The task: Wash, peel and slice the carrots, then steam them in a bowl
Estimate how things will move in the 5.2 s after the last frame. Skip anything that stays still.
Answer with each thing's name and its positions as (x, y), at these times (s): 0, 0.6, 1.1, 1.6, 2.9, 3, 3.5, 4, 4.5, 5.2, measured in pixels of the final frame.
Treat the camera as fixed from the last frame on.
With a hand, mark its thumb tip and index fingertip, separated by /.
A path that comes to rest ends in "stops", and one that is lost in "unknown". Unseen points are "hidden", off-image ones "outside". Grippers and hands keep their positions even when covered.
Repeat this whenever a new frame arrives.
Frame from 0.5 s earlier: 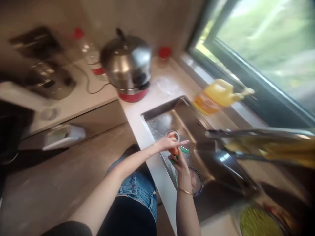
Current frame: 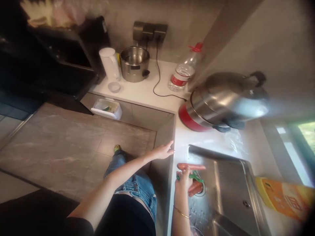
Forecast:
orange carrot: (149, 149) (103, 107) (106, 106) (106, 107) (103, 104) (102, 104) (101, 104) (104, 104) (101, 107) (103, 104)
green vegetable peeler: (158, 155) (111, 108) (109, 102) (106, 100) (102, 99) (105, 100) (113, 104) (105, 99) (111, 102) (105, 100)
left hand: (174, 153)/(172, 141) (99, 104)/(101, 106) (103, 102)/(104, 106) (104, 105)/(106, 107) (101, 104)/(101, 103) stops

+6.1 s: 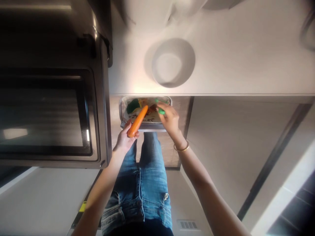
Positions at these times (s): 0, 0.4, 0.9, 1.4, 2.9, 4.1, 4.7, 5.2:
green vegetable peeler: (159, 109) (150, 119) (158, 108) (166, 108) (157, 117) (157, 111) (145, 124) (156, 108)
right hand: (158, 110)/(156, 108) (154, 111)/(152, 114) (157, 104)/(157, 105) (164, 111)/(164, 107) (161, 111)/(159, 113) (156, 116)/(151, 112) (148, 115)/(146, 116) (155, 109)/(152, 107)

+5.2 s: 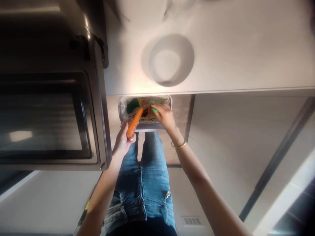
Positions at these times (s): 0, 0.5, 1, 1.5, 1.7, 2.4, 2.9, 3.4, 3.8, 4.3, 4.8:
green vegetable peeler: (155, 108) (142, 125) (157, 104) (150, 120) (142, 125) (156, 107) (162, 105) (157, 110) (144, 124) (157, 104) (148, 122)
left hand: (128, 122)/(132, 118) (136, 124)/(136, 116) (127, 124)/(130, 119) (131, 122)/(134, 119) (133, 124)/(136, 119) (129, 122)/(130, 117) (128, 124)/(129, 118) (129, 123)/(132, 120) (133, 123)/(131, 116) (125, 125)/(124, 118) (129, 122)/(131, 118)
right hand: (154, 108)/(151, 107) (144, 117)/(143, 119) (156, 104)/(156, 104) (156, 111)/(152, 114) (144, 118)/(143, 119) (155, 111)/(151, 109) (160, 102)/(159, 103) (164, 106)/(160, 106) (148, 115)/(146, 118) (155, 105)/(154, 104) (153, 112)/(150, 116)

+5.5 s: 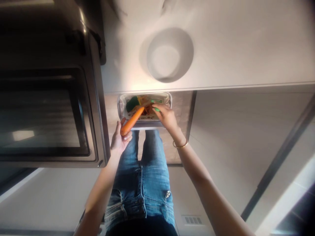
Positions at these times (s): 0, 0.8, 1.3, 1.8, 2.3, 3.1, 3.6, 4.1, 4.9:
orange carrot: (132, 121) (141, 119) (131, 122) (136, 118) (134, 122) (135, 122) (140, 118) (151, 128) (140, 128)
green vegetable peeler: (156, 106) (145, 123) (158, 101) (148, 117) (153, 106) (160, 107) (156, 114) (157, 120) (159, 114)
left hand: (123, 122)/(126, 119) (133, 122)/(136, 119) (124, 124)/(126, 120) (129, 120)/(132, 120) (129, 123)/(133, 123) (128, 124)/(131, 118) (134, 124)/(132, 114) (144, 132)/(147, 124) (144, 133)/(134, 118)
right hand: (153, 109)/(153, 106) (149, 114)/(147, 117) (154, 102)/(154, 101) (153, 110)/(151, 111) (154, 102)/(153, 101) (163, 103)/(161, 102) (156, 112)/(154, 111) (146, 125)/(146, 123) (163, 106)/(160, 107)

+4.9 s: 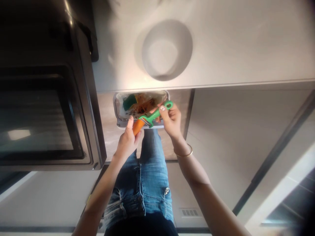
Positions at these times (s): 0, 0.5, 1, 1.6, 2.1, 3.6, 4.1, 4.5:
orange carrot: (137, 128) (128, 127) (127, 130) (126, 130) (126, 131) (127, 126) (129, 127) (130, 122)
green vegetable peeler: (156, 114) (156, 104) (155, 104) (156, 105) (154, 107) (153, 101) (153, 104) (159, 106)
left hand: (141, 133)/(131, 117) (135, 132)/(121, 115) (131, 132)/(118, 116) (131, 132)/(118, 117) (131, 131)/(117, 116) (128, 128)/(114, 114) (131, 127)/(114, 112) (135, 124)/(117, 109)
right hand: (161, 105)/(158, 107) (157, 100)/(157, 100) (156, 98)/(156, 101) (158, 97)/(158, 102) (156, 99)/(154, 104) (153, 105)/(151, 100) (156, 107)/(155, 103) (166, 104)/(162, 104)

